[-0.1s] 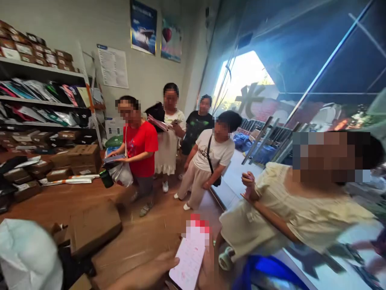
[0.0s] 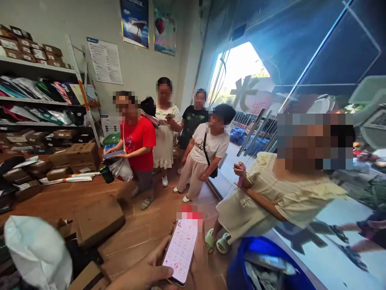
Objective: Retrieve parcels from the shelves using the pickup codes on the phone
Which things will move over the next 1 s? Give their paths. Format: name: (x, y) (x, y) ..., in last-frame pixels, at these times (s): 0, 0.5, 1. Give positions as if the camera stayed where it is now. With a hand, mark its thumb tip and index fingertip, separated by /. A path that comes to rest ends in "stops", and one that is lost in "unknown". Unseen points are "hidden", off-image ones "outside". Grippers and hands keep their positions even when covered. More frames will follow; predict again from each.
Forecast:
smartphone: (182, 248) outside outside
left hand: (172, 271)/(181, 237) outside/(120, 276) outside
right hand: (226, 217)/(219, 217) (151, 268)/(125, 275) outside/(22, 286)

